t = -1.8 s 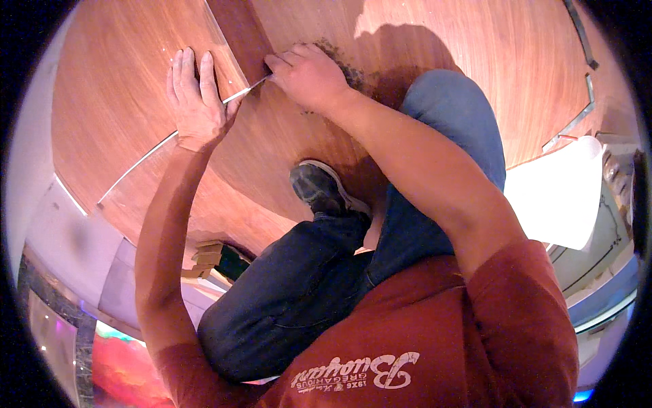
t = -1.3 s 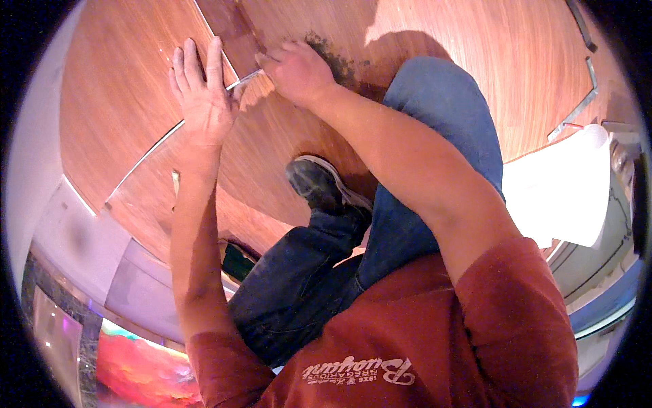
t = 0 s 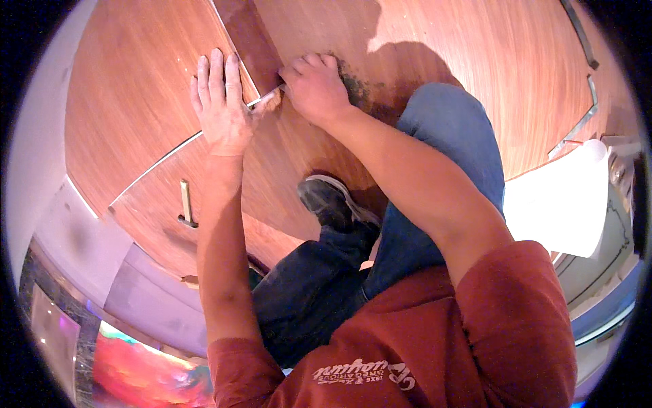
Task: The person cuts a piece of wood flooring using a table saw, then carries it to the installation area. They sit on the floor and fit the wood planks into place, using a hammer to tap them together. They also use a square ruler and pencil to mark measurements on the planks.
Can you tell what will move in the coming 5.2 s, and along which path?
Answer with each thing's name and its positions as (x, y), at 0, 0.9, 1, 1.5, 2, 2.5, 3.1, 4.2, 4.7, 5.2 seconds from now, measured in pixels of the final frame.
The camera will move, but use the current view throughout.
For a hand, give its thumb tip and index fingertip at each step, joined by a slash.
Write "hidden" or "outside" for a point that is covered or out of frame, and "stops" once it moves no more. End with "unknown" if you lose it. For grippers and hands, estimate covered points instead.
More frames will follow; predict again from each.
short wood riser panel: (242, 36) (253, 42) (253, 42) (264, 53) (267, 59) (267, 64) (264, 64) (245, 30) (237, 19) (242, 23)
left hand: (273, 90)/(232, 53) (263, 97)/(237, 56) (263, 97)/(238, 57) (265, 93)/(242, 56) (260, 99)/(235, 58) (264, 94)/(235, 59) (248, 91)/(235, 62) (243, 109)/(229, 73) stops
right hand: (290, 84)/(285, 73) (285, 87)/(277, 67) (285, 87)/(277, 67) (277, 97)/(282, 91) (276, 96)/(279, 92) (271, 98)/(281, 91) (271, 96)/(275, 85) (272, 93)/(261, 64) (272, 92)/(251, 65) (274, 87)/(252, 65)

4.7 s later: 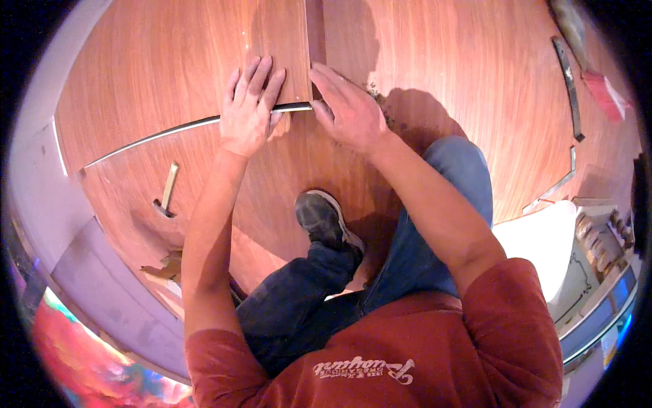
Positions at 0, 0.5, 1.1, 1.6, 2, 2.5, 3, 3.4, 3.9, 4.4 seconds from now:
long wood riser plank with white edge: (188, 125) (188, 125) (175, 130) (175, 130) (175, 130) (175, 130) (175, 130) (175, 130) (175, 130) (197, 120)
short wood riser panel: (316, 22) (318, 28) outside outside (319, 1) outside (313, 8) (316, 1) (317, 20) (317, 70)
left hand: (278, 110)/(284, 69) (279, 110)/(286, 67) (298, 112)/(318, 76) (296, 112)/(318, 83) (297, 111)/(317, 90) (301, 109)/(320, 89) (302, 108)/(322, 79) (306, 107)/(320, 77) stops
right hand: (318, 103)/(314, 70) (322, 100)/(315, 71) (323, 107)/(323, 68) outside outside outside outside (318, 35)/(314, 18) (321, 105)/(326, 68) (326, 93)/(324, 63)

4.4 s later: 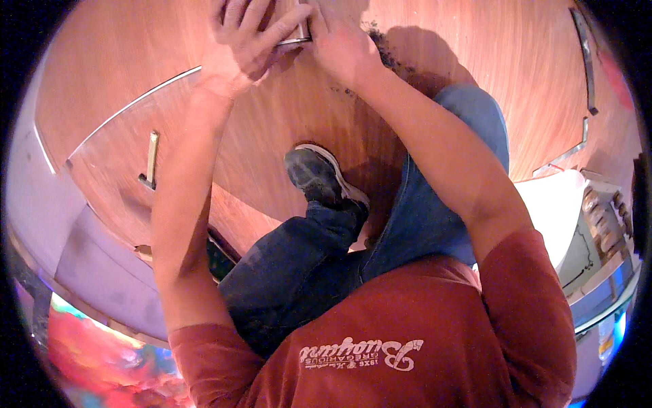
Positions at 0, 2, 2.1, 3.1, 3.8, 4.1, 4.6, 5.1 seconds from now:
long wood riser plank with white edge: (168, 82) (176, 82) (177, 82) (174, 83) (170, 82) (177, 80) (166, 89) (153, 94)
short wood riser panel: (304, 8) outside stops
left hand: (291, 44)/(309, 7) (204, 71)/(199, 68) (204, 70)/(200, 67) (309, 40)/outside (300, 37)/outside (303, 40)/outside (290, 45)/(271, 0) (290, 49)/(285, 5)
right hand: (317, 35)/(313, 2) (306, 42)/outside (307, 41)/outside (319, 41)/outside stops

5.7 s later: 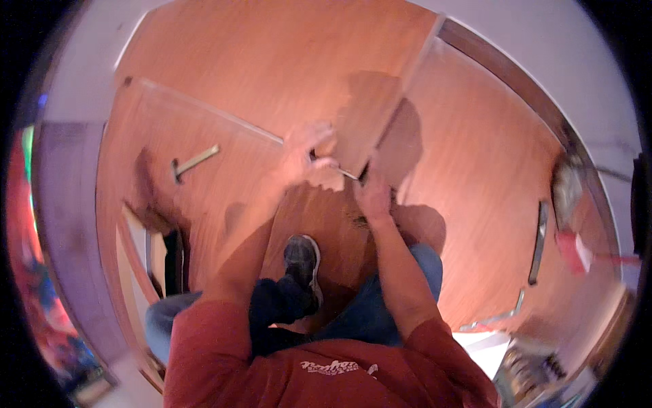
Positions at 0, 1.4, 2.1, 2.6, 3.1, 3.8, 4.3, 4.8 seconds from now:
long wood riser plank with white edge: (250, 128) (247, 135) (254, 129) (250, 125) (251, 128) (260, 135) (263, 130) (318, 144)
left hand: (326, 154)/(326, 126) (237, 111)/(249, 116) (256, 118)/(266, 125) (262, 122)/(267, 123) (265, 130)/(257, 126) (282, 150)/(282, 150) (290, 142)/(286, 144) (290, 140)/(287, 138)
right hand: (356, 182)/(375, 153) (352, 177)/(380, 152) (354, 181)/(377, 148) (357, 180)/(379, 156) (350, 183)/(359, 180) stops

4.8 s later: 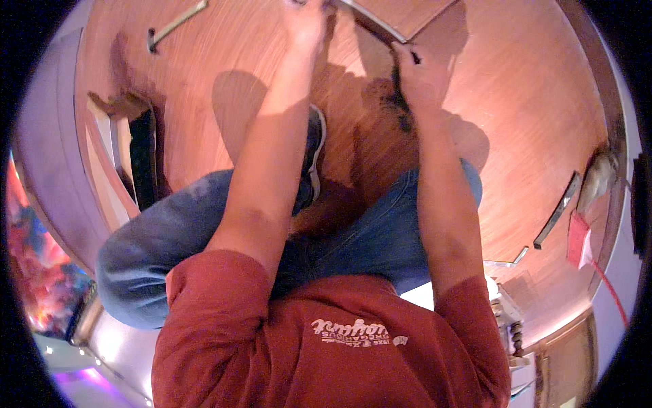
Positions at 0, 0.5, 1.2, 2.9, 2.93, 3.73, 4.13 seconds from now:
long wood riser plank with white edge: (344, 5) (390, 34) (390, 35) outside stops
metal square ruler: (509, 263) (509, 263) (509, 263) (509, 263) (509, 263) (500, 263) (495, 263)
right hand: (389, 48)/(396, 50) (392, 46)/(402, 47) (391, 45)/(402, 47) (418, 109)/(421, 96) (419, 111)/(422, 98) (497, 209)/(500, 206) (484, 234)/(487, 233)

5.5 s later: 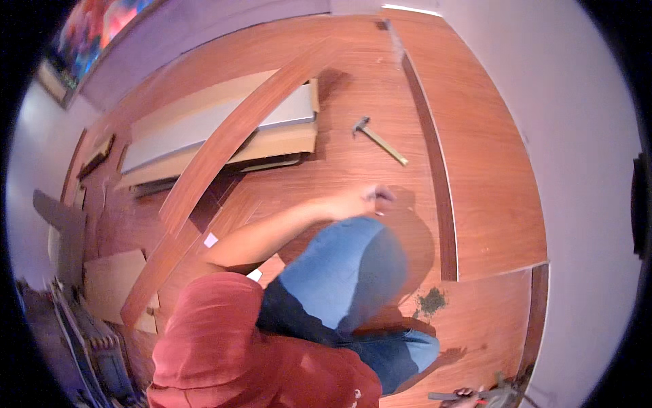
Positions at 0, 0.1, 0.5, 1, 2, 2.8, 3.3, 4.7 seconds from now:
metal square ruler: (448, 396) (461, 378) (453, 241) (452, 237) (558, 116) hidden hidden outside
full-width wood flooring plank: (229, 135) (229, 135) (233, 130) (255, 111) (266, 77) outside outside outside
left hand: (383, 202)/(388, 198) (374, 207)/(379, 198) (270, 123)/(264, 123) (263, 111)/(249, 99) (219, 87)/(216, 104) outside outside outside
right hand: (474, 396)/(470, 387) (495, 372)/(491, 359) (469, 298)/(473, 287) (461, 301)/(463, 298) (558, 292)/(550, 295) (608, 238)/(605, 241) (534, 54)/(538, 63) outside

